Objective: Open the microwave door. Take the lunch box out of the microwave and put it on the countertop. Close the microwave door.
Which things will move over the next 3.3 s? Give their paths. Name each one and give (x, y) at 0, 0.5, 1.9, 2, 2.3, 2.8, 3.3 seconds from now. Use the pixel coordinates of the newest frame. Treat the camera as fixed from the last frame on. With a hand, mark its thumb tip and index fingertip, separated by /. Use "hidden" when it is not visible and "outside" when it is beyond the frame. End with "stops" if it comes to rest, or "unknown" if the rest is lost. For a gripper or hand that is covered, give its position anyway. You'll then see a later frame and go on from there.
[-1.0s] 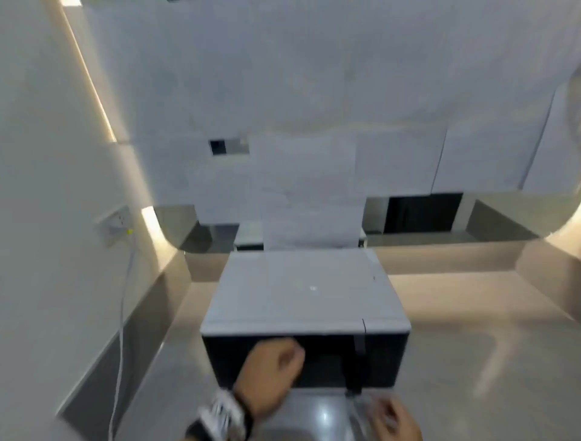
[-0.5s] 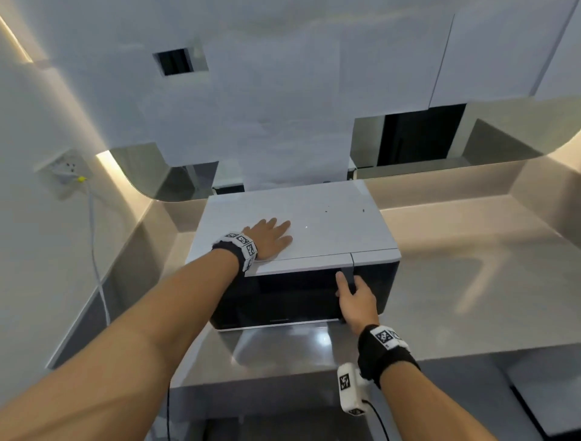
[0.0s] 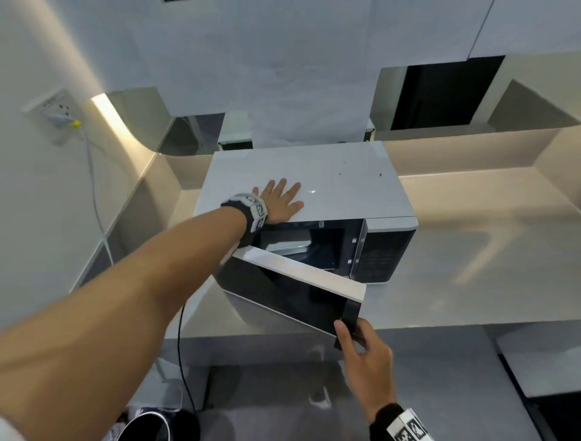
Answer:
black microwave door with white edge: (290, 290) (272, 318) (255, 326) (255, 326) (255, 326) (255, 326) (272, 311)
white rectangular lunch box: (287, 242) (287, 242) (420, 292) (455, 282) (466, 270) (478, 274) (478, 274)
left hand: (301, 204)/(296, 186) (303, 206)/(297, 186) (304, 207)/(298, 183) (304, 205)/(299, 182) (305, 205)/(301, 183) (306, 208)/(299, 184) (300, 215)/(293, 197)
right hand: (338, 328)/(337, 328) (325, 373)/(334, 385) (424, 331)/(417, 314) (456, 326)/(451, 301) (467, 308)/(462, 286) (318, 351)/(309, 338) (290, 348)/(301, 298)

